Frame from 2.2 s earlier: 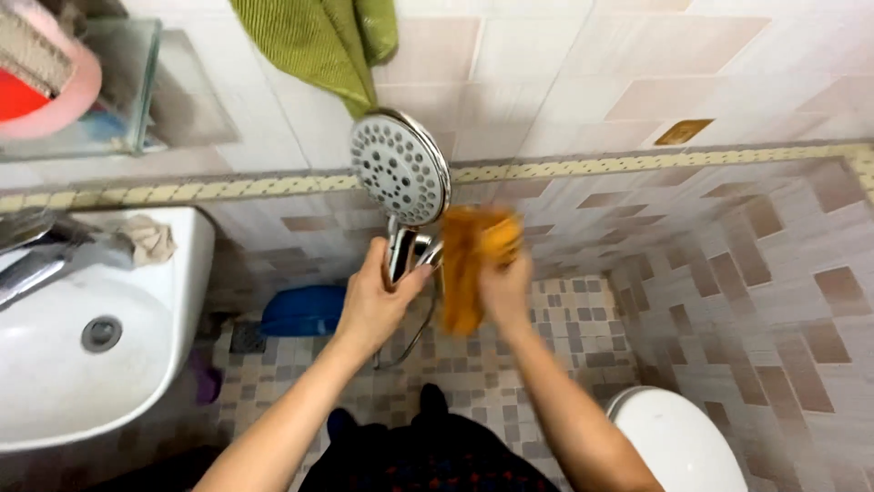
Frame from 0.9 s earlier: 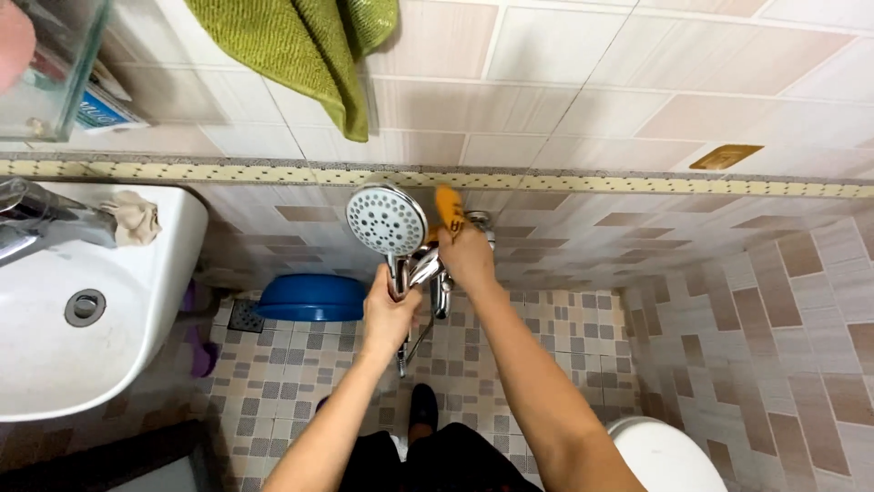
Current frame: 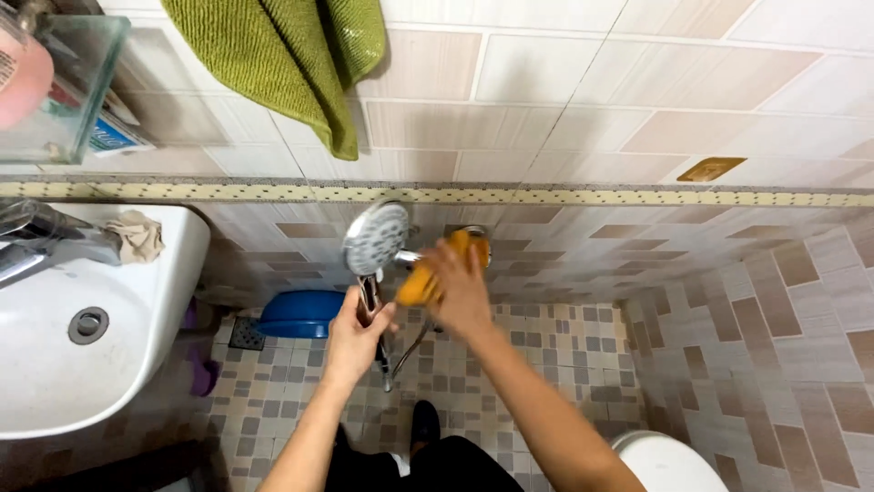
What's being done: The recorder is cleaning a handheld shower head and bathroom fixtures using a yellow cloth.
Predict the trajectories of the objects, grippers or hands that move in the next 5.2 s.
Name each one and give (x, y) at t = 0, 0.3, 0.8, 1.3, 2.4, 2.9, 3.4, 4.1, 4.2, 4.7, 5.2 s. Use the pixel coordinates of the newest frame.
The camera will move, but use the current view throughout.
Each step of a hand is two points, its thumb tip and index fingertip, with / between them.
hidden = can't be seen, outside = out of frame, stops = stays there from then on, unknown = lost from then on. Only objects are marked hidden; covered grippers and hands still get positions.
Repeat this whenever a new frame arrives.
chrome handheld shower head: (371, 260) (388, 240) (374, 245) (396, 249) (364, 264) (361, 268) (369, 265) (365, 259) (365, 254) (390, 255) (420, 256)
yellow cleaning cloth: (444, 267) (444, 244) (433, 228) (462, 254) (439, 255) (393, 273) (407, 259) (403, 258) (402, 257) (451, 247) (479, 263)
left hand: (392, 306)/(380, 303) (390, 292)/(371, 302) (397, 297)/(384, 306) (406, 300)/(385, 308) (407, 296)/(384, 305) (403, 303)/(383, 312) (409, 302)/(381, 313) (402, 300)/(375, 312) (399, 301)/(374, 314) (407, 302)/(378, 312) (415, 302)/(386, 306)
right hand: (423, 299)/(419, 253) (421, 262)/(442, 229) (422, 244)/(435, 255) (462, 252)/(487, 242) (413, 242)/(412, 232) (404, 262)/(404, 253) (429, 248)/(426, 237) (409, 252)/(417, 255) (412, 241)/(421, 246) (473, 267)/(468, 259) (467, 269)/(472, 261)

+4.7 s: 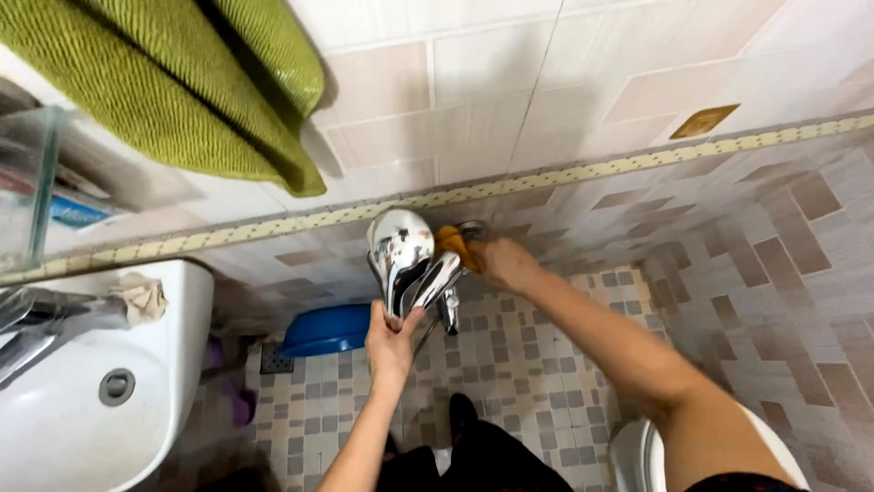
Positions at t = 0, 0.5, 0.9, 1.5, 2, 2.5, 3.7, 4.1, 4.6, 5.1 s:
chrome handheld shower head: (397, 267) (427, 262) (421, 260) (413, 253) (418, 261) (418, 253) (376, 260) (371, 271) (314, 280) (190, 372)
yellow cleaning cloth: (457, 246) (488, 257) (478, 283) (459, 290) (460, 299) (477, 312) (441, 273) (444, 270) (408, 323) (136, 380)
left hand: (422, 310)/(396, 324) (430, 309)/(402, 318) (429, 304)/(402, 314) (423, 303)/(396, 309) (423, 304)/(394, 313) (423, 301)/(398, 308) (399, 300)/(383, 319) (388, 317)/(364, 337) (336, 324)/(319, 345) (224, 426)/(204, 438)
right hand: (483, 262)/(477, 255) (477, 265)/(481, 256) (491, 270)/(475, 265) (454, 301)/(457, 296) (456, 294)/(459, 291) (435, 344)/(429, 328) (435, 283)/(428, 271) (410, 312)/(412, 304) (384, 339)/(378, 325) (107, 363)/(97, 342)

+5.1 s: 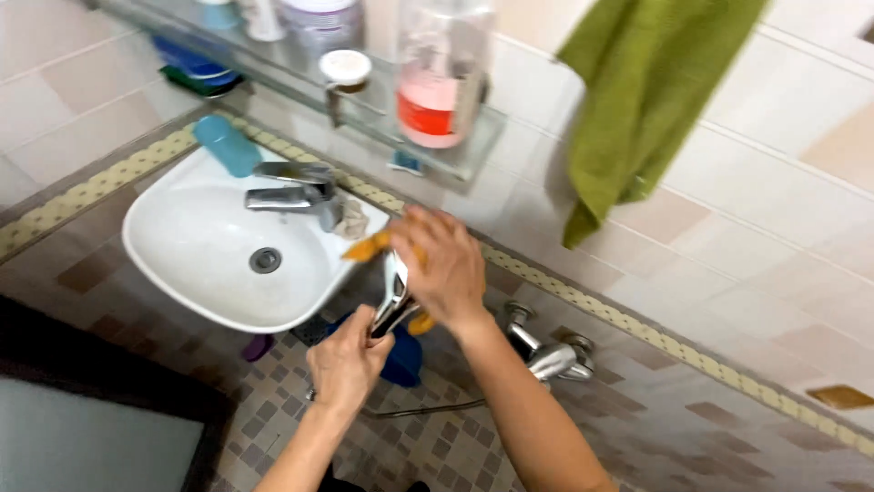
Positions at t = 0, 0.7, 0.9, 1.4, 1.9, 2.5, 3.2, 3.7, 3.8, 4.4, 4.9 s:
chrome handheld shower head: (396, 284) (203, 204) (243, 178) (220, 173) (231, 169) (228, 172) (216, 171) (221, 178) (226, 179) (222, 182) (229, 174)
yellow cleaning cloth: (396, 267) (312, 193) (326, 195) (280, 170) (292, 176) (268, 204) (261, 205) (286, 222) (324, 255) (319, 181) (351, 238)
left hand: (384, 336)/(370, 332) (231, 258)/(220, 270) (251, 228)/(246, 230) (236, 219)/(234, 218) (241, 218)/(239, 223) (244, 220)/(236, 230) (232, 220)/(225, 222) (239, 224)/(227, 239) (243, 229)/(234, 240) (239, 230)/(239, 225) (239, 223)/(243, 221)
right hand: (398, 245)/(395, 228) (324, 137)/(334, 128) (292, 176)/(304, 154) (284, 173)/(292, 155) (301, 175)/(311, 156) (266, 223)/(267, 191) (269, 209)/(263, 177) (312, 246)/(290, 208) (351, 247)/(355, 228) (281, 179)/(306, 192) (358, 182)/(350, 192)

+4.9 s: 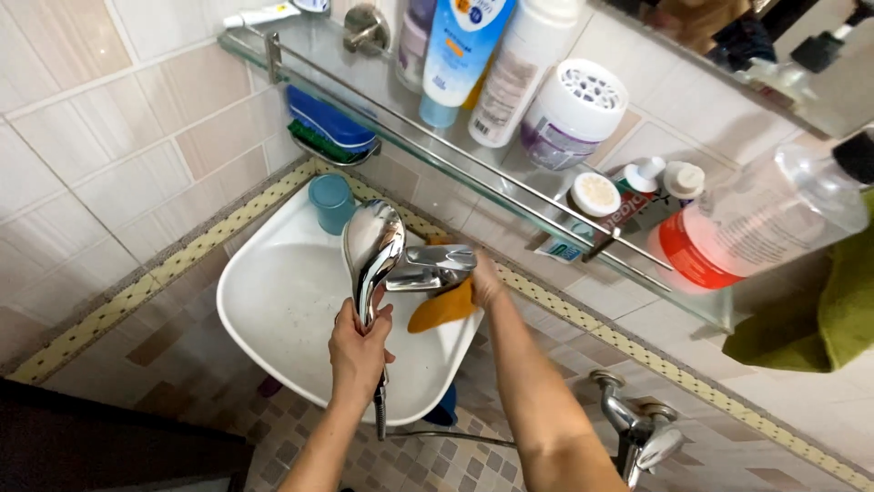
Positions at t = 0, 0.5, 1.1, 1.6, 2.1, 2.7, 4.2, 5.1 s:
chrome handheld shower head: (371, 254) (372, 255) (348, 260) (339, 260) (348, 257) (372, 266) (528, 343) (659, 428)
yellow cleaning cloth: (445, 301) (437, 310) (442, 272) (431, 290) (410, 301) (461, 323) (547, 371) (645, 455)
left hand: (385, 313)/(380, 306) (388, 315)/(382, 309) (379, 319)/(372, 311) (367, 320)/(359, 307) (368, 318)/(360, 315) (385, 327)/(382, 317) (505, 403)/(498, 379) (637, 473)/(622, 467)
right hand: (458, 244)/(446, 251) (476, 258)/(459, 251) (382, 276)/(383, 256) (418, 317)/(411, 290) (372, 268)/(377, 260) (498, 305)/(496, 287) (518, 381)/(519, 356) (610, 468)/(612, 453)

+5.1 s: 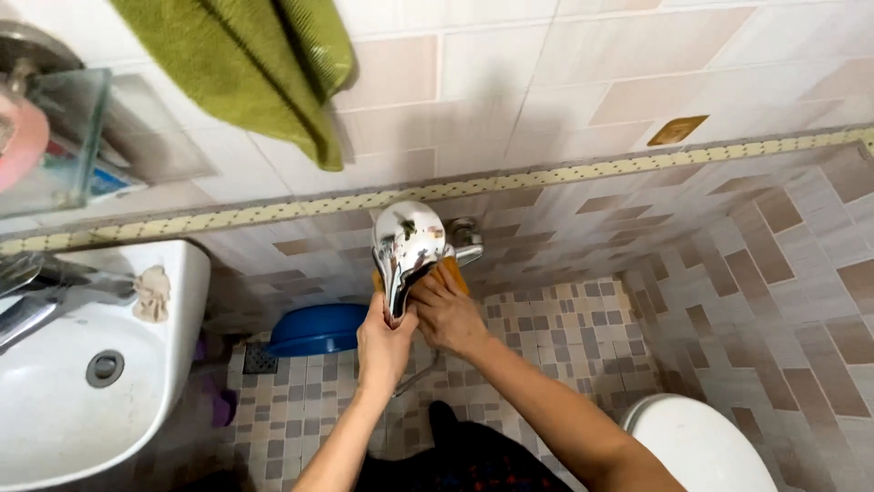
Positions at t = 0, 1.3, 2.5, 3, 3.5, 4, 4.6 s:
chrome handheld shower head: (404, 256) (419, 264) (376, 265) (367, 276) (339, 285) (366, 285) (324, 269)
yellow cleaning cloth: (440, 279) (477, 275) (441, 250) (439, 259) (421, 243) (348, 267) (350, 277)
left hand: (409, 311)/(393, 317) (420, 317)/(409, 319) (404, 307)/(388, 317) (397, 318)/(386, 314) (374, 326)/(366, 322) (384, 331)/(369, 319) (374, 336)/(348, 317)
right hand: (414, 316)/(409, 302) (490, 264)/(486, 269) (419, 276)/(419, 268) (410, 299)/(410, 293) (397, 280)/(401, 281) (332, 266)/(326, 257) (346, 252)/(346, 240)

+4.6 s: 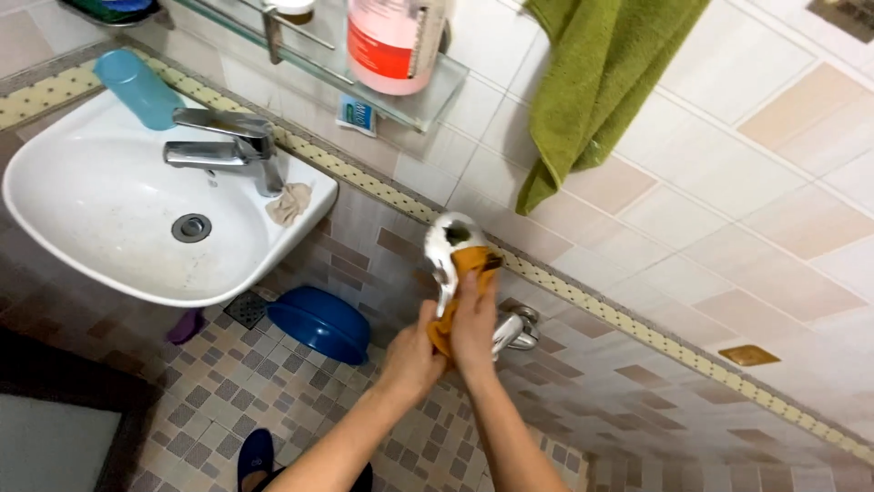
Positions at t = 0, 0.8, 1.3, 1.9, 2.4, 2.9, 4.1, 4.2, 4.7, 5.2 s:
chrome handheld shower head: (449, 269) (461, 271) (437, 225) (492, 252) (518, 257) (497, 280) (472, 308) (468, 313) (463, 337) (439, 259)
yellow cleaning cloth: (464, 290) (476, 264) (435, 257) (458, 290) (439, 308) (458, 320) (515, 330) (505, 331) (473, 314) (433, 289)
left hand: (446, 345)/(439, 317) (423, 338)/(409, 318) (400, 285)/(405, 259) (417, 330)/(437, 297) (403, 372)/(424, 331) (402, 414)/(429, 359) (392, 388)/(404, 363) (389, 388)/(408, 356) (391, 379)/(406, 358) (408, 344)/(413, 347)
right hand: (482, 270)/(479, 261) (471, 217)/(467, 218) (469, 253)/(450, 226) (495, 265)/(497, 256) (460, 282)/(477, 276) (427, 296)/(511, 291) (569, 260)/(547, 258) (569, 275)/(546, 266) (440, 296)/(450, 301) (443, 275)/(456, 258)

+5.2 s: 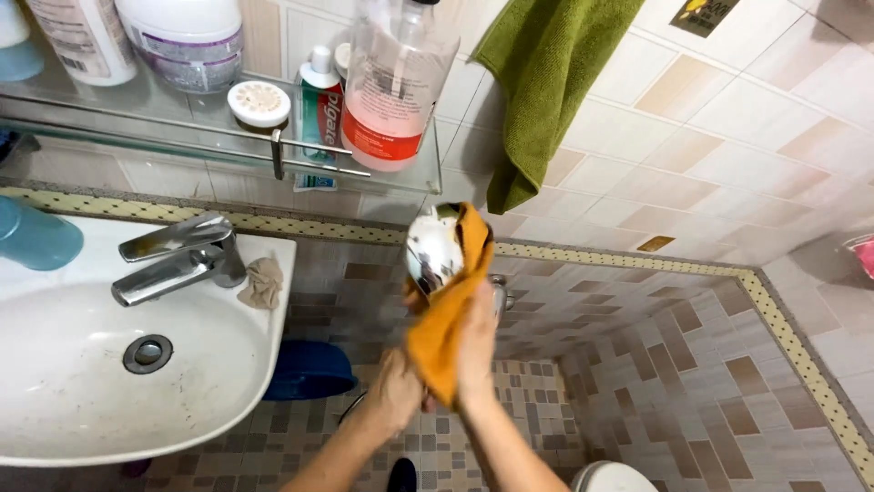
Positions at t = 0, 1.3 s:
chrome handheld shower head: (434, 280) (438, 261)
left hand: (436, 359)/(437, 359) (415, 285)/(435, 284)
right hand: (456, 293)/(455, 275) (434, 342)/(448, 314)

